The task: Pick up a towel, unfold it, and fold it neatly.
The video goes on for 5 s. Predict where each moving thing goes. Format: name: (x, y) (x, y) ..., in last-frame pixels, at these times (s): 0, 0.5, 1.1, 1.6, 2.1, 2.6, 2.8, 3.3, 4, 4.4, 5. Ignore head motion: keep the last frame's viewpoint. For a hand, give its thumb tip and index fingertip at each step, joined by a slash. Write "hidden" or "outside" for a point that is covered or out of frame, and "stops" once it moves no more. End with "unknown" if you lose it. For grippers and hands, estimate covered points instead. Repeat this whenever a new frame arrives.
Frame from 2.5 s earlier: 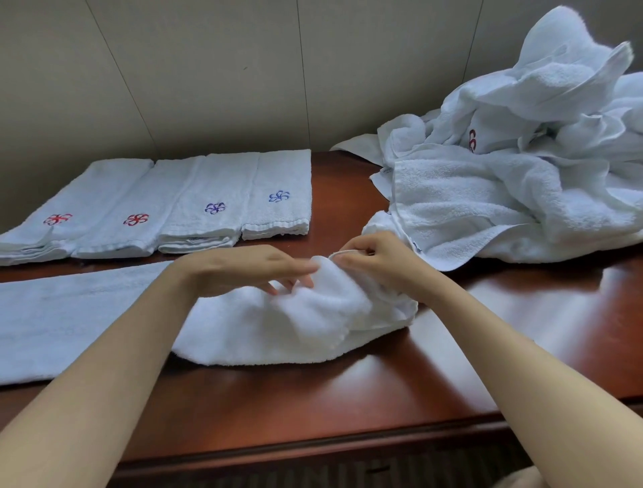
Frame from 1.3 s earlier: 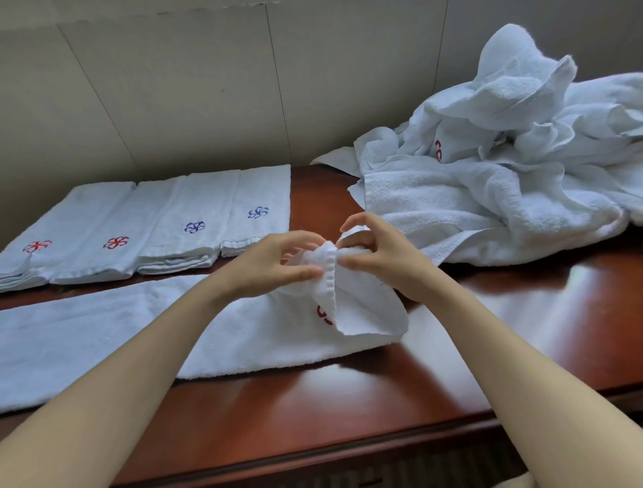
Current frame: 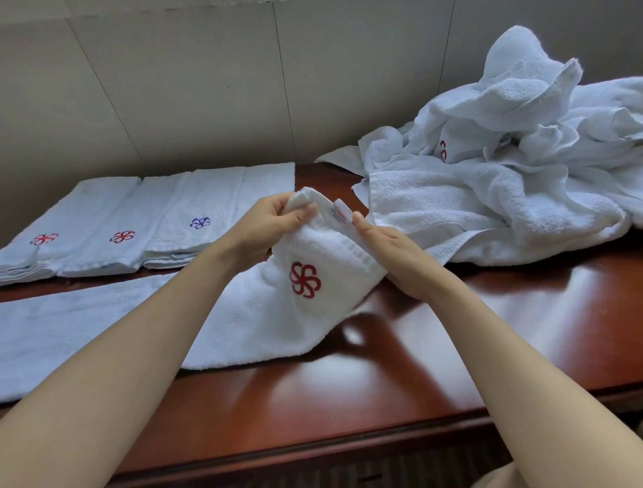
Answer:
white towel with red flower logo: (206, 322) (192, 319) (227, 326) (180, 331) (166, 324) (134, 328) (127, 340) (143, 346) (169, 332) (140, 343) (130, 340)
left hand: (318, 208)/(322, 215) (270, 190)/(288, 193) (344, 188)/(345, 193) (276, 298)/(273, 271) (246, 281)/(236, 259) (240, 284)/(247, 261) (210, 299)/(214, 273) (285, 317)/(287, 286) outside outside outside
right hand: (344, 214)/(336, 241) (303, 258)/(293, 240) (387, 263)/(398, 275) (340, 261)/(355, 271) (375, 258)/(388, 259) (267, 275)/(263, 288) (303, 279)/(297, 286) (307, 307)/(305, 290) (16, 345)/(32, 323) outside (9, 278)/(32, 292)

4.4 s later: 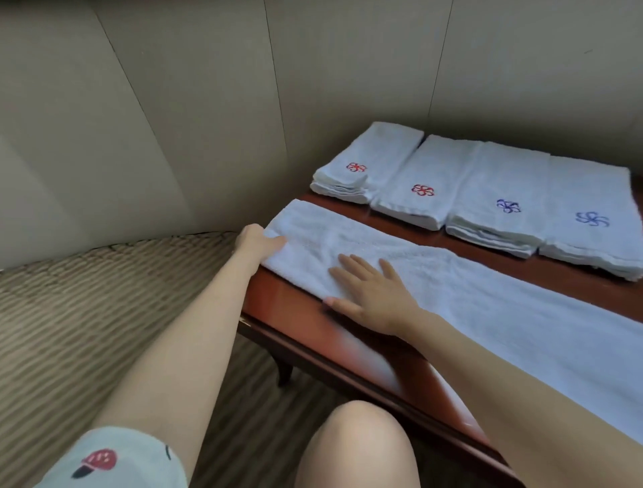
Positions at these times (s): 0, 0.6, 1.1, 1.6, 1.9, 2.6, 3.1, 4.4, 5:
white towel with red flower logo: (447, 307) (476, 311) (490, 319) (472, 318) (468, 321) (487, 344) (487, 306) (479, 283) (470, 332)
left hand: (287, 238)/(272, 238) (352, 258)/(364, 241) (359, 285)/(357, 229) (316, 208)/(313, 197) (315, 237)/(310, 194) (334, 270)/(344, 258) (291, 227)/(321, 215) (577, 261)/(581, 262) (575, 319)/(577, 294)
right hand: (328, 295)/(331, 263) (402, 208)/(390, 222) (390, 258)/(387, 250) (421, 240)/(424, 233) (429, 283)/(450, 263) (461, 324)/(465, 315) (452, 333)/(448, 309) outside outside

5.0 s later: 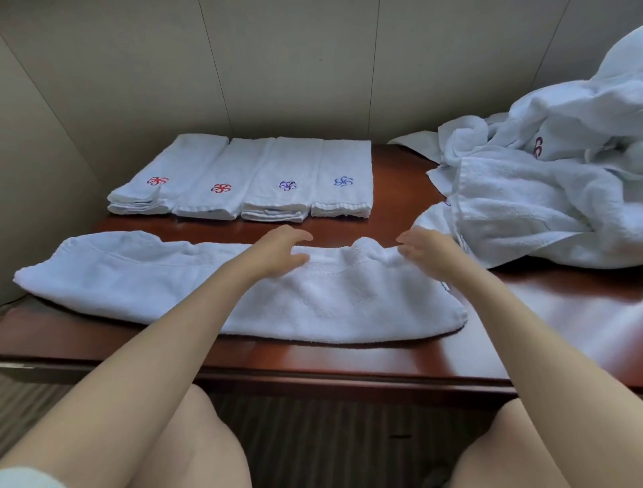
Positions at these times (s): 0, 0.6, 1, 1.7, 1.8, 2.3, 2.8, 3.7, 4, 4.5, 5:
white towel with red flower logo: (246, 290) (248, 288) (243, 287) (216, 287) (214, 288) (202, 286) (205, 289) (234, 273) (245, 277) (239, 270) (243, 268)
left hand: (308, 253)/(313, 236) (332, 261)/(332, 240) (170, 235)/(167, 225) (19, 281)/(14, 286) (21, 279)/(14, 281) (30, 285)/(49, 274) outside (92, 234)/(93, 213) (233, 254)/(239, 242) (256, 228)/(252, 234) (317, 235)/(311, 242)
right hand: (395, 248)/(395, 242) (437, 259)/(432, 241) (265, 251)/(258, 238) (87, 249)/(96, 233) (84, 247)/(92, 227) (86, 299)/(63, 292) (117, 266)/(117, 263) (169, 250)/(184, 238) (273, 267)/(283, 259) (340, 225)/(349, 228) (371, 242)/(382, 247)

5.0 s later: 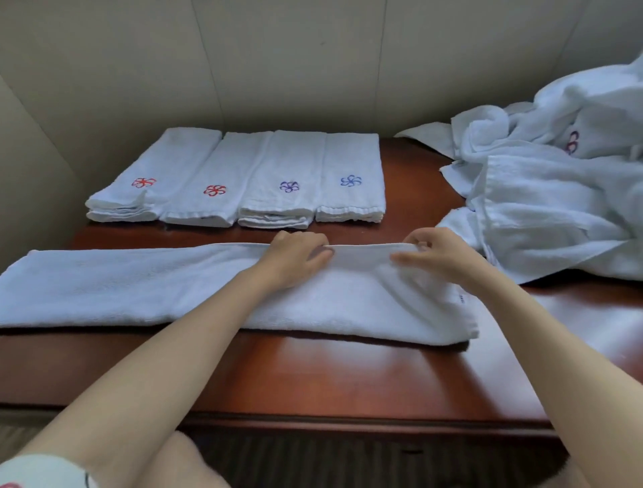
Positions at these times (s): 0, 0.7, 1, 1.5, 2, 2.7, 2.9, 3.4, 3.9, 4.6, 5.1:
white towel with red flower logo: (241, 287) (247, 287) (242, 286) (243, 286) (239, 286) (252, 288) (239, 285) (281, 270) (327, 290) (318, 292) (353, 287)
left hand: (324, 246)/(318, 253) (330, 261)/(331, 244) (237, 246)/(236, 222) (115, 247)/(119, 247) (94, 237)/(95, 220) (9, 283)/(2, 289) outside (275, 136)/(259, 105) (269, 274)/(260, 249) (291, 346)/(284, 273) (225, 319)/(259, 273)
right hand: (388, 255)/(400, 261) (373, 251)/(369, 245) (305, 263)/(298, 254) (187, 244)/(198, 246) (183, 231)/(189, 224) (100, 282)/(117, 263) (85, 228)/(100, 244) (313, 150)/(289, 150) (392, 267)/(415, 282) (357, 265)/(349, 257) (452, 276)/(449, 278)

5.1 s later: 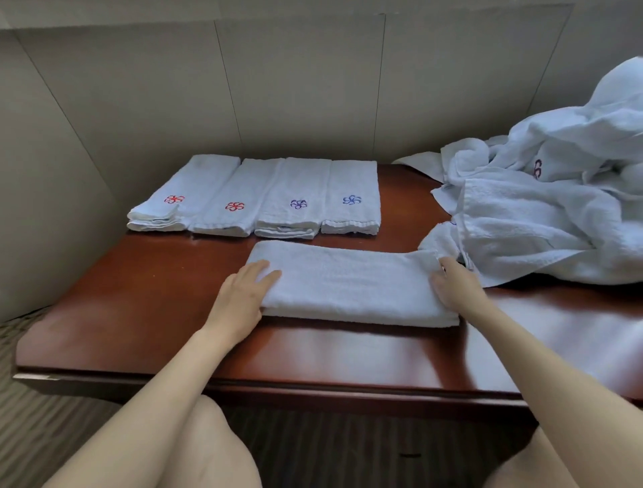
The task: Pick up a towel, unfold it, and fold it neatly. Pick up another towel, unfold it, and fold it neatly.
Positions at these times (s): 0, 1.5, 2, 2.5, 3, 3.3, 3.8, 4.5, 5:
white towel with red flower logo: (352, 285) (250, 167) (172, 157) (189, 179) stops
white towel with purple flower logo: hidden hidden hidden hidden hidden hidden (450, 204) (452, 221) (330, 269)
left hand: (243, 310)/(273, 273) (249, 252)/(266, 239) (138, 186)/(151, 194) (160, 189)/(157, 201) (145, 184)/(130, 171) (166, 199)/(163, 196) (354, 222)/(350, 207) (407, 237)/(416, 234) (210, 289)/(223, 290)
right hand: (436, 277)/(434, 279) (269, 87)/(264, 67) (198, 104)/(190, 82) (206, 171)/(220, 171) (188, 178)/(197, 163) (191, 198)/(197, 195) (397, 231)/(395, 224) (436, 251)/(430, 248) (352, 280)/(357, 287)

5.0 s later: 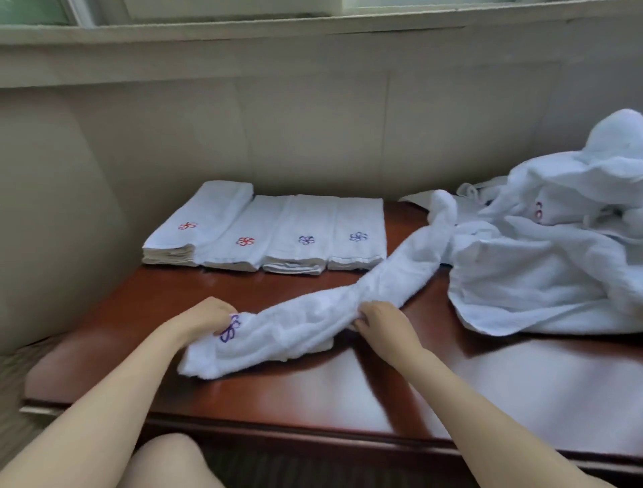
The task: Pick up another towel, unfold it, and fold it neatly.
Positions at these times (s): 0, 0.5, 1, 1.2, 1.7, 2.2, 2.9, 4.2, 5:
white towel with purple flower logo: (337, 307) (338, 324) (383, 304) (364, 301) (308, 352) (263, 379) (225, 383) (218, 362) (219, 348)
left hand: (218, 324)/(230, 325) (304, 343)/(296, 316) (349, 307)/(347, 289) (330, 302)/(343, 293) (181, 301)/(194, 282) (145, 315)/(148, 318) (92, 292)/(133, 289) (17, 320)/(20, 293) (185, 294)/(196, 273)
right hand: (358, 318)/(364, 326) (359, 316)/(365, 299) (422, 309)/(438, 294) (389, 311)/(388, 282) (237, 362)/(263, 348) (167, 354)/(163, 333) (101, 327)/(116, 308) (152, 303)/(159, 282) (211, 291)/(208, 298)

